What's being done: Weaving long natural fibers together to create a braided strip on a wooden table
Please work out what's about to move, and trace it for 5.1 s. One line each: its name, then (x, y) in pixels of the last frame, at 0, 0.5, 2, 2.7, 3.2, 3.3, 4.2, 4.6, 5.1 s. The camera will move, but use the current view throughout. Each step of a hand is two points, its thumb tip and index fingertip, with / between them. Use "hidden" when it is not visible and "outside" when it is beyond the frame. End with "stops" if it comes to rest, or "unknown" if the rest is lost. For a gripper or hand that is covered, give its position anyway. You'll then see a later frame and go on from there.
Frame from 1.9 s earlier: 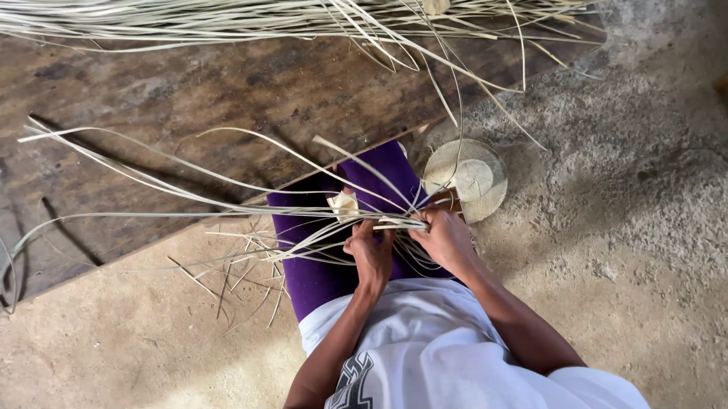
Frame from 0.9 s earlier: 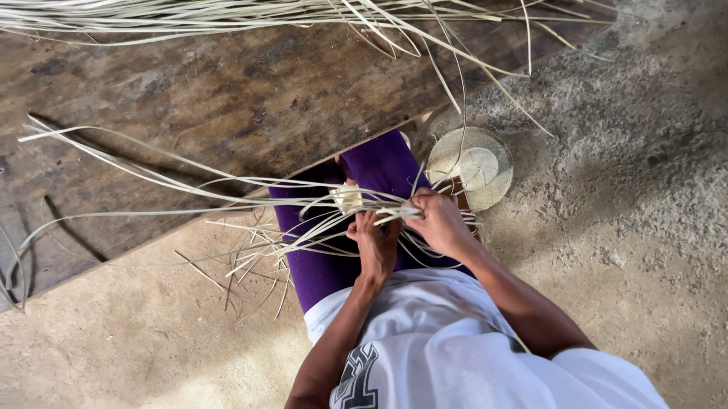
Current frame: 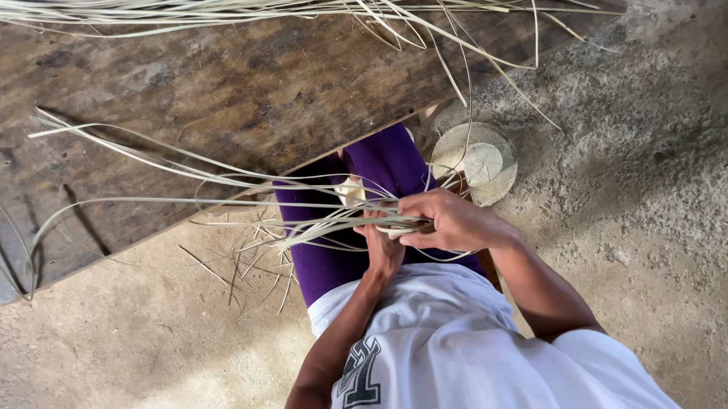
partly braided bunch of pale fibers: (396, 223) (389, 203) (411, 215) (413, 208) (402, 202) (399, 200) (404, 212) (405, 221) (407, 237)
left hand: (405, 221)/(394, 216) (409, 212)/(401, 210) (407, 213)/(407, 215) (411, 207)/(408, 211) (409, 207)/(409, 209) (410, 208)/(407, 212) (403, 210)/(402, 217) (407, 199)/(399, 213) (414, 200)/(400, 220)
right hand: (401, 232)/(400, 230) (395, 201)/(398, 203) (429, 221)/(430, 217) (421, 213)/(438, 217) (408, 210)/(422, 214) (404, 207)/(421, 212) (431, 205)/(420, 201) (426, 218)/(428, 221) (424, 236)/(424, 239)

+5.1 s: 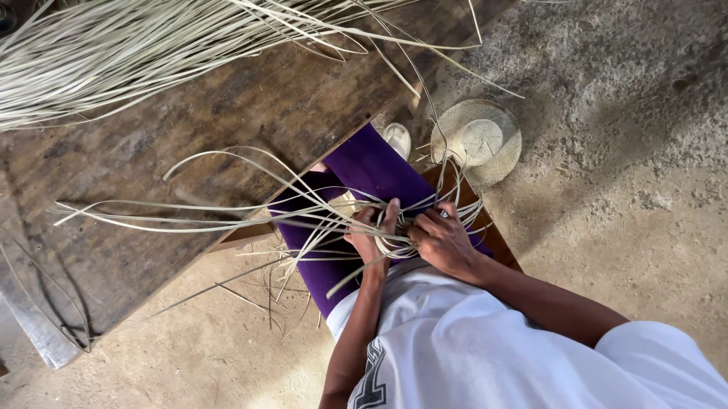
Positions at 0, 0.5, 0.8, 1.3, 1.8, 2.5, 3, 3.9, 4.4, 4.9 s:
partly braided bunch of pale fibers: (397, 235) (389, 216) (389, 212) (388, 214) (393, 211) (411, 236) (410, 236) (375, 158) (311, 246) (380, 210)
left hand: (394, 198)/(388, 219) (389, 202)/(383, 219) (377, 222)/(384, 218) (387, 213)/(385, 222) (388, 206)/(385, 219) (193, 241)/(194, 251) (287, 275)/(226, 245) (244, 265)/(258, 240) (135, 274)/(157, 253) (12, 163)/outside
right hand: (414, 231)/(413, 234) (483, 193)/(514, 138) (394, 288)/(405, 284) (405, 233)/(402, 221) (422, 237)/(410, 197) (437, 235)/(441, 236) (444, 236)/(446, 241) (507, 203)/(497, 197) (557, 202)/(558, 197) (608, 220)/(603, 215)

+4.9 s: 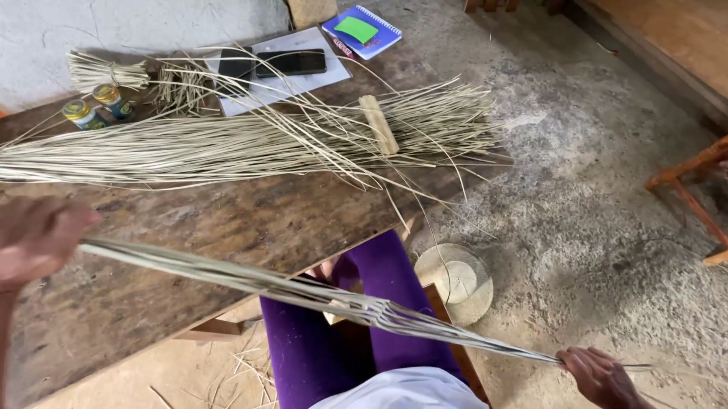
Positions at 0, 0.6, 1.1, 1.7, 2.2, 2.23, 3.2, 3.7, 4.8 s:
partly braided bunch of pale fibers: (370, 310) (349, 314) (373, 311) (383, 312) (393, 312) (394, 312) (400, 318) (399, 322) (385, 324)
left hand: (92, 208)/(57, 236) (158, 227)/(142, 246) (164, 235)/(163, 253) (374, 320)/(366, 318) (387, 309)/(383, 321) (387, 309)/(384, 320) (391, 312)/(381, 318) (389, 307)/(382, 322) (392, 320)/(392, 321)
right hand: (565, 364)/(560, 358) (481, 342)/(483, 320) (404, 313)/(394, 297) (412, 313)/(402, 297) (409, 327)/(400, 311) (404, 333)/(399, 316) (420, 312)/(415, 306) (422, 305)/(414, 308) (381, 312)/(388, 314)

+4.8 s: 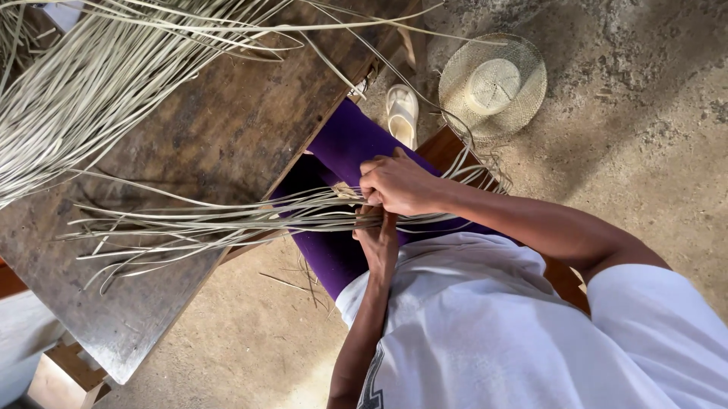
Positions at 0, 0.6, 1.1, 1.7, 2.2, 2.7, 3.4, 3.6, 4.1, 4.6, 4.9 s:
partly braided bunch of pale fibers: (381, 211) (395, 209) (396, 213) (399, 217) (398, 219) (398, 219) (400, 220) (398, 221) (399, 217) (394, 218) (393, 220)
left hand: (389, 201)/(392, 201) (393, 192)/(395, 215) (385, 196)/(391, 220) (390, 209)/(394, 207) (384, 209)/(392, 205) (386, 216)/(391, 213) (397, 209)/(383, 204) (385, 203)/(384, 205) (381, 194)/(389, 208) stops
right hand: (369, 202)/(378, 201) (413, 193)/(414, 199) (407, 199)/(409, 200) (408, 201)/(408, 207) (411, 214)/(412, 218) (404, 220)/(408, 217) (401, 226)/(415, 226) (402, 218)/(412, 214) (415, 205)/(412, 208) (401, 210)/(401, 211) (397, 210)/(404, 219)

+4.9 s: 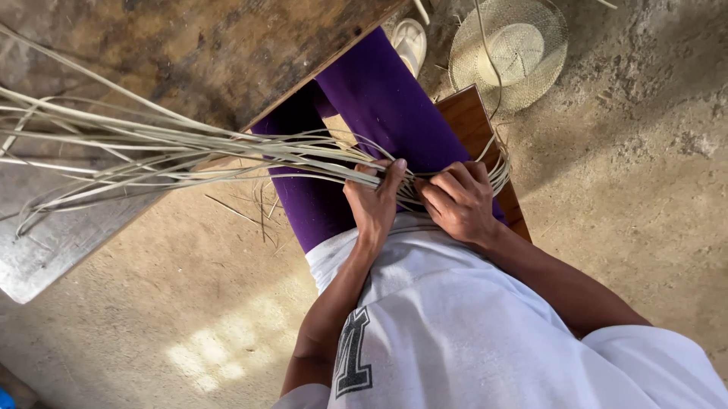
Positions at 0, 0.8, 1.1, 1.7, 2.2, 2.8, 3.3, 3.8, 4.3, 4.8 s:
partly braided bunch of pale fibers: (408, 187) (393, 193) (378, 210) (377, 208) (378, 213) (379, 213) (395, 192) (399, 178) (397, 179) (398, 187)
left hand: (402, 158)/(397, 170) (380, 159)/(385, 165) (358, 166)/(364, 172) (359, 173)/(363, 180) (356, 178)/(362, 182) (357, 178)/(368, 182) (369, 167)/(379, 180) (402, 168)/(397, 180) (390, 160)/(371, 153) (397, 162)/(395, 166)
right hand: (419, 178)/(422, 191) (419, 200)/(402, 179) (424, 232)/(409, 223) (440, 224)/(440, 236) (440, 232)/(448, 238) (437, 242)/(450, 242) (404, 216)/(427, 199) (421, 182)/(421, 187) (412, 188)/(412, 189) (416, 181)/(414, 178)

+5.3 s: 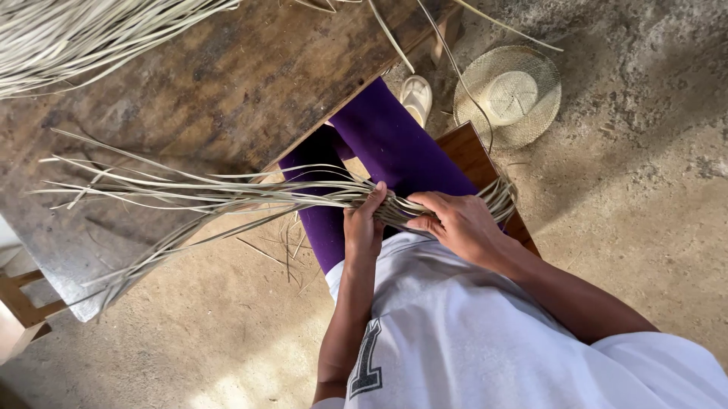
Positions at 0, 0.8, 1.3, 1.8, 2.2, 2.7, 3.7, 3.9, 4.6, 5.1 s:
partly braided bunch of pale fibers: (392, 209) (394, 212) (400, 205) (407, 204) (384, 235) (359, 230) (416, 198) (423, 194) (420, 201) (422, 201)
left hand: (383, 184)/(388, 192) (386, 186)/(390, 196) (394, 184)/(396, 196) (395, 180)/(399, 187) (296, 205)/(302, 206) (32, 192)/(25, 206) (405, 197)/(397, 208) (411, 192)/(406, 197) (415, 188)/(412, 199) (410, 184)/(408, 200)
right hand: (408, 219)/(409, 198) (416, 203)/(413, 199) (403, 228)/(404, 188) (422, 227)/(429, 202) (443, 236)/(457, 236) (464, 225)/(456, 223) (443, 204)/(446, 214) (443, 205)/(451, 212) (435, 208)/(436, 205) (436, 201)/(434, 202)

